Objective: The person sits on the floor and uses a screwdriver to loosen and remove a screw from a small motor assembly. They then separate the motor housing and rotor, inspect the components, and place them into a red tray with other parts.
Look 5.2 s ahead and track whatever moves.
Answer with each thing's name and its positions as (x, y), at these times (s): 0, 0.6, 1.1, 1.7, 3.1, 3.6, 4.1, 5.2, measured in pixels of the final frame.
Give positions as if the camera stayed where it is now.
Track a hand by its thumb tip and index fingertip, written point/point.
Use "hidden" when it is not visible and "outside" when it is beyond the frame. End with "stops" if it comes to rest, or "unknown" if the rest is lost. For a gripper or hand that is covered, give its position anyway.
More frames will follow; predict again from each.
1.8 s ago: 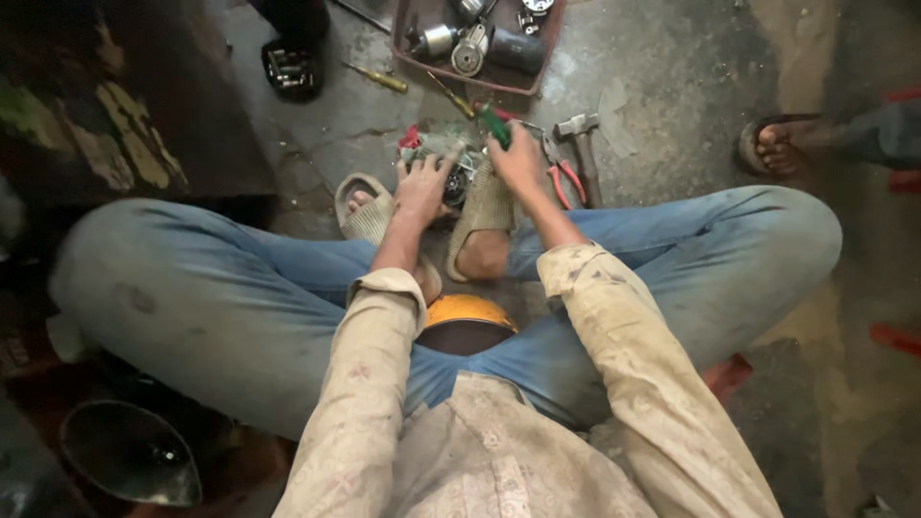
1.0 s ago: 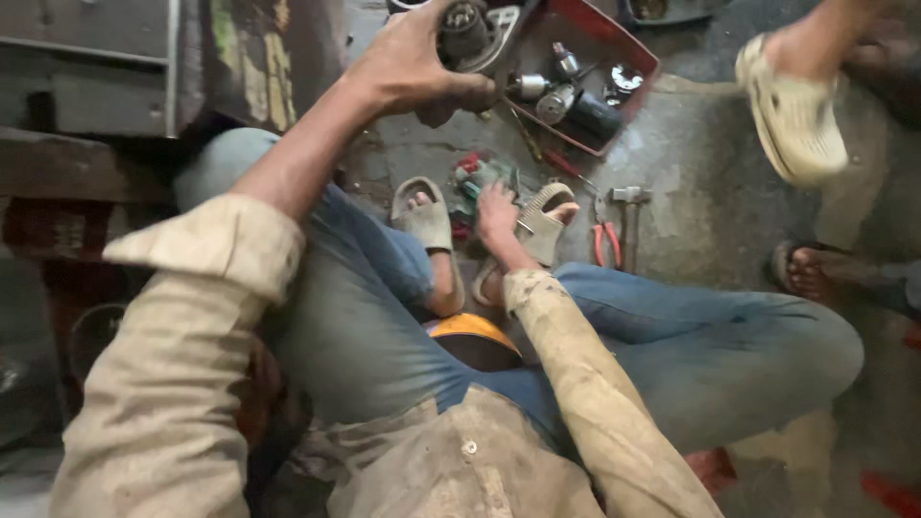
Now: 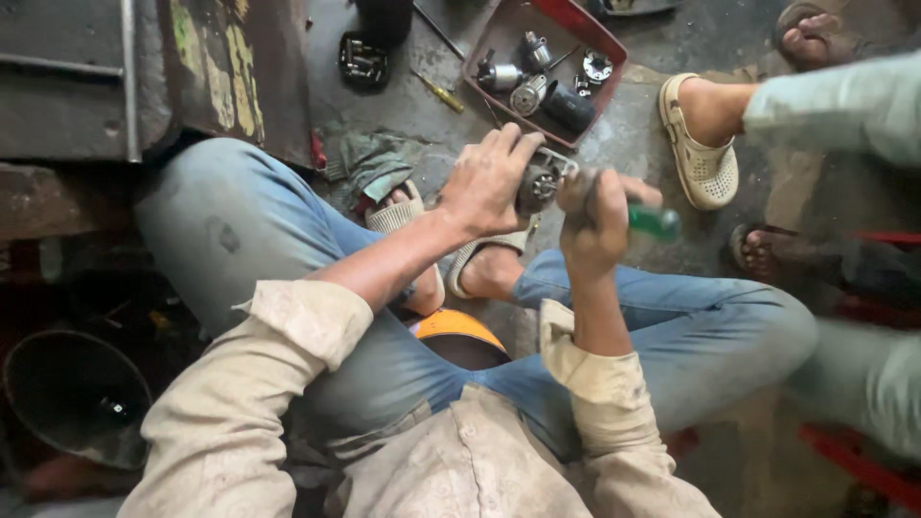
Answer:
green-handled screwdriver: (645, 219) (664, 240) (632, 176) (545, 203) stops
silver cast motor housing: (544, 180) (550, 184) (533, 148) (532, 131) (520, 136) (518, 134) (524, 136) (529, 135)
dark pinion drive with steel sleeve: (543, 186) (547, 191) (529, 145) hidden (564, 147) (569, 167) (557, 157) (556, 161)
left hand: (523, 211)/(537, 135) (523, 213)/(544, 142) (523, 190)/(519, 101) (548, 138)/(524, 83) (502, 91)/(507, 94) (497, 92)/(502, 99) (513, 101)/(511, 100) (517, 104)/(509, 95)
right hand: (626, 184)/(627, 190) (631, 191)/(636, 197) (609, 153)/(605, 180) (454, 242)/(450, 208) (541, 145)/(554, 124) (536, 168)/(567, 150) (531, 145)/(554, 136) (531, 162)/(564, 135)

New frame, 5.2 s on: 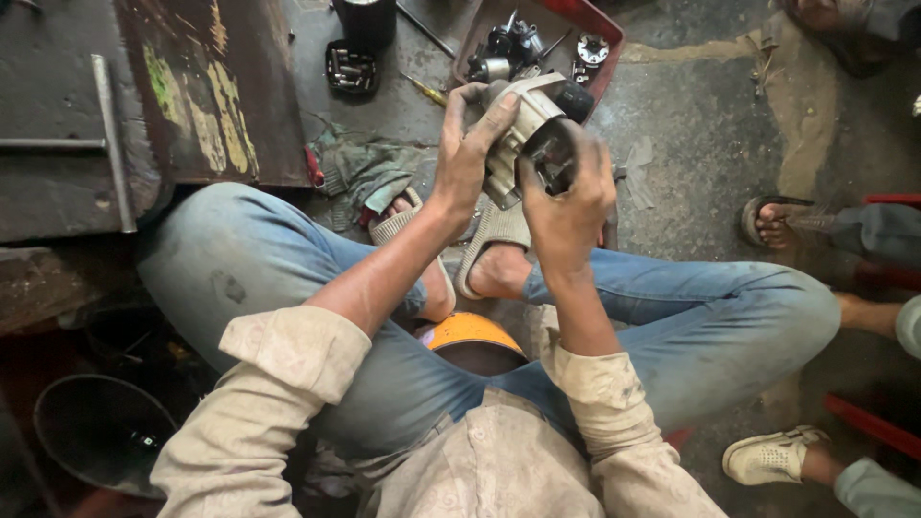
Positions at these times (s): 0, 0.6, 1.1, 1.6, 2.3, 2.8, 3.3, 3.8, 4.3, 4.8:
silver cast motor housing: (521, 132) (504, 126) (513, 133) (517, 169) (523, 197) (558, 199) (478, 127) (381, 126) (376, 118) (376, 118)
dark pinion drive with steel sleeve: (551, 158) (573, 147) (584, 51) hidden hidden hidden (595, 53) (557, 70) (560, 35) (572, 66)
steel shaft with round gear hub: hidden hidden hidden hidden hidden hidden hidden hidden (502, 54) (502, 84)
left hand: (504, 103)/(497, 92) (477, 86)/(483, 85) (480, 90)/(498, 91) (509, 126)/(514, 124) (529, 149)/(543, 144) (561, 154)/(582, 150) (491, 122)/(462, 102) (392, 163)/(383, 120) (498, 86)/(493, 42) (491, 73)/(498, 74)
right hand: (525, 161)/(557, 131) (547, 143)/(560, 137) (553, 28)/(574, 26) (518, 176)/(527, 124) (561, 146)/(533, 142) (561, 131)/(549, 132) (583, 71)/(592, 41) (557, 81)/(562, 54) (559, 38)/(560, 28) (576, 64)/(569, 59)

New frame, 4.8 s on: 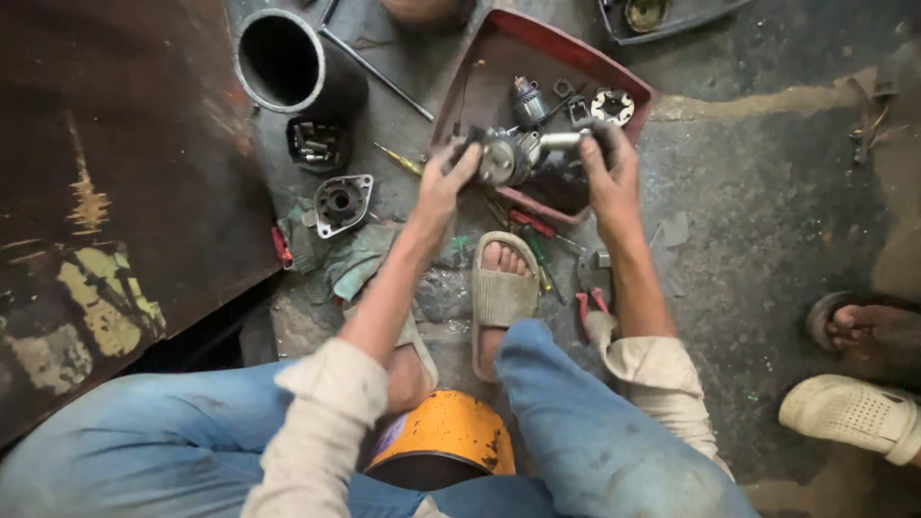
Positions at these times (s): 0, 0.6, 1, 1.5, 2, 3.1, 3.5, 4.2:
dark pinion drive with steel sleeve: (581, 140) (550, 187) (551, 188) (538, 202) (526, 225) (622, 269) (620, 276) (600, 252)
steel shaft with round gear hub: (492, 158) (450, 201) (453, 208) (467, 217) (491, 227) (624, 248) (617, 253) (565, 244)
wide grey metal pipe: (292, 65) (292, 65) (292, 65) (292, 65) (292, 65) (423, 241) (428, 252) (428, 252)
left hand: (477, 148)/(489, 144) (423, 208)/(453, 207) (430, 213)/(464, 218) (442, 218)/(478, 228) (470, 226)/(499, 231) (465, 253)/(419, 196) (560, 279)/(565, 266) (535, 265)/(536, 223)
right hand: (585, 139)/(579, 129) (559, 185)/(549, 173) (561, 188)/(555, 175) (544, 201)/(537, 187) (533, 216)/(524, 209) (655, 235)/(641, 229) (646, 241)/(630, 242) (618, 237)/(603, 243)

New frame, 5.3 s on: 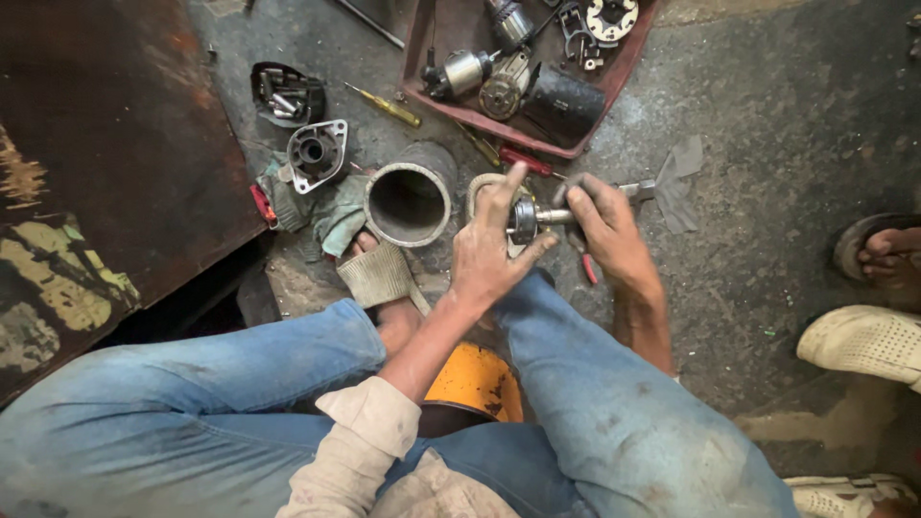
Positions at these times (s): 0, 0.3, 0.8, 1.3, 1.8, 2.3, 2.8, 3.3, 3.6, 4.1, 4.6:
green-handled screwdriver: hidden hidden hidden (494, 270) (501, 269) hidden hidden hidden hidden hidden (486, 295)
dark pinion drive with steel sleeve: (567, 214) (557, 225) (628, 129) (596, 168) (560, 211) (558, 206) (554, 205) (554, 214) (596, 220) (561, 228) (543, 238)
steel shaft with round gear hub: (524, 219) (518, 225) (487, 211) (494, 221) (501, 229) (502, 228) (499, 227) (496, 223) (496, 224) (488, 229) (474, 239)
left hand: (557, 242)/(515, 168) (541, 231)/(517, 196) (501, 201)/(498, 193) (501, 212)/(500, 208) (526, 219)/(529, 202) (530, 226)/(528, 201) (529, 226)/(527, 199) (527, 219)/(524, 201) (519, 210)/(519, 207) (529, 231)/(519, 214) (517, 250)/(513, 211)
right hand: (566, 193)/(559, 207) (547, 228)/(543, 223) (597, 143)/(614, 118) unknown

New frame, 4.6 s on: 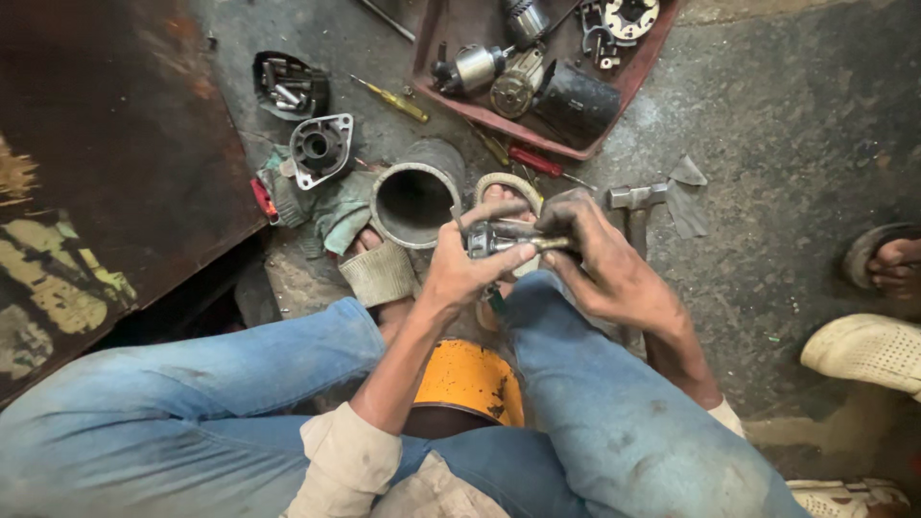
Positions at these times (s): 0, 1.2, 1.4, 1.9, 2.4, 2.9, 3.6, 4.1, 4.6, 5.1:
green-handled screwdriver: (495, 298) (424, 286) (433, 276) (416, 267) (410, 274) (425, 306) (427, 366) (433, 342) (436, 324) (429, 292)
dark pinion drive with steel sleeve: (555, 242) (421, 190) (428, 183) (432, 177) (410, 188) (469, 221) (476, 301) (474, 274) (469, 250) (444, 221)
steel shaft with round gear hub: (484, 240) (380, 244) (389, 228) (387, 206) (366, 219) (405, 239) (418, 300) (422, 278) (415, 260) (401, 232)
T-handle socket wrench: (389, 20) outside outside (413, 223) (497, 240) (538, 215) (474, 280) (475, 245) (469, 217) (440, 191)
left hand: (529, 253)/(524, 212) (397, 226)/(393, 220) (406, 208)/(402, 205) (409, 182)/(405, 174) (383, 192)/(385, 187) (434, 229)/(437, 217) (434, 293)/(447, 288) (434, 264)/(444, 261) (437, 248)/(440, 252) (417, 210)/(424, 216)
right hand: (550, 259)/(546, 223) outside outside (466, 270)/(501, 261) (528, 281)/(534, 279) (528, 248)/(515, 250) (490, 320)/(484, 287) (478, 287)/(480, 256) (475, 261)/(481, 224) (446, 228)/(454, 204)

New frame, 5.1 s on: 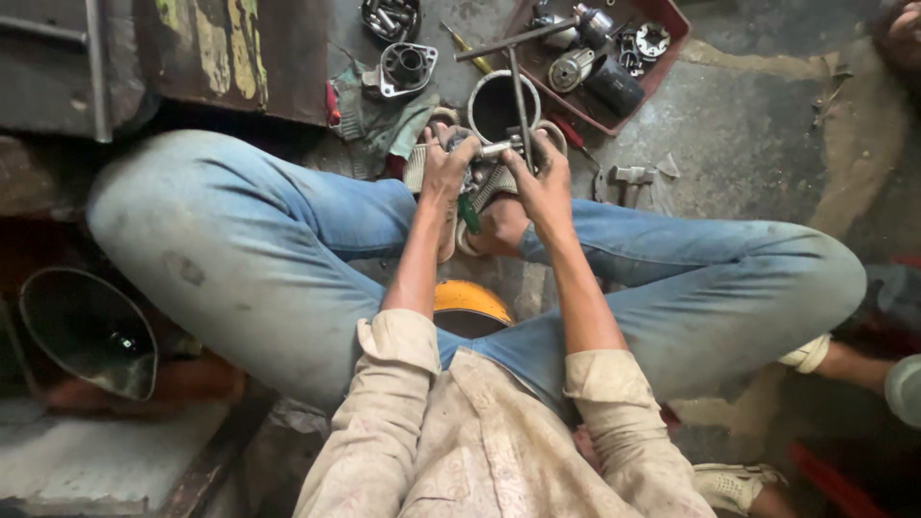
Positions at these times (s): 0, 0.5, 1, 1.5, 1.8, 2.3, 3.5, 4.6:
green-handled screwdriver: (468, 213) (461, 193) (463, 206) (461, 210) (466, 211) (470, 211) (460, 215) (451, 201)
dark pinion drive with steel sleeve: (501, 148) (465, 114) (487, 133) (484, 142) (484, 139) (485, 139) (475, 143) (455, 131)
steel shaft with round gear hub: (459, 154) (428, 135) (444, 147) (445, 154) (445, 152) (446, 154) (441, 161) (427, 165)
T-handle socket wrench: (521, 108) (567, 72) (542, 81) (561, 98) (535, 183) (553, 181) (560, 177) (549, 224)
left hand: (481, 135)/(481, 145) (438, 108)/(441, 113) (461, 123)/(458, 137) (460, 129)/(459, 141) (453, 123)/(456, 140) (449, 116)/(457, 136) (442, 113)/(451, 140) (419, 119)/(445, 121)
right hand: (505, 151)/(512, 136) (538, 102)/(567, 105) (535, 132)/(543, 123) (553, 151)/(549, 154) (546, 219)/(550, 221) (552, 213)/(552, 225) (559, 200)/(546, 211) (454, 200)/(466, 193)

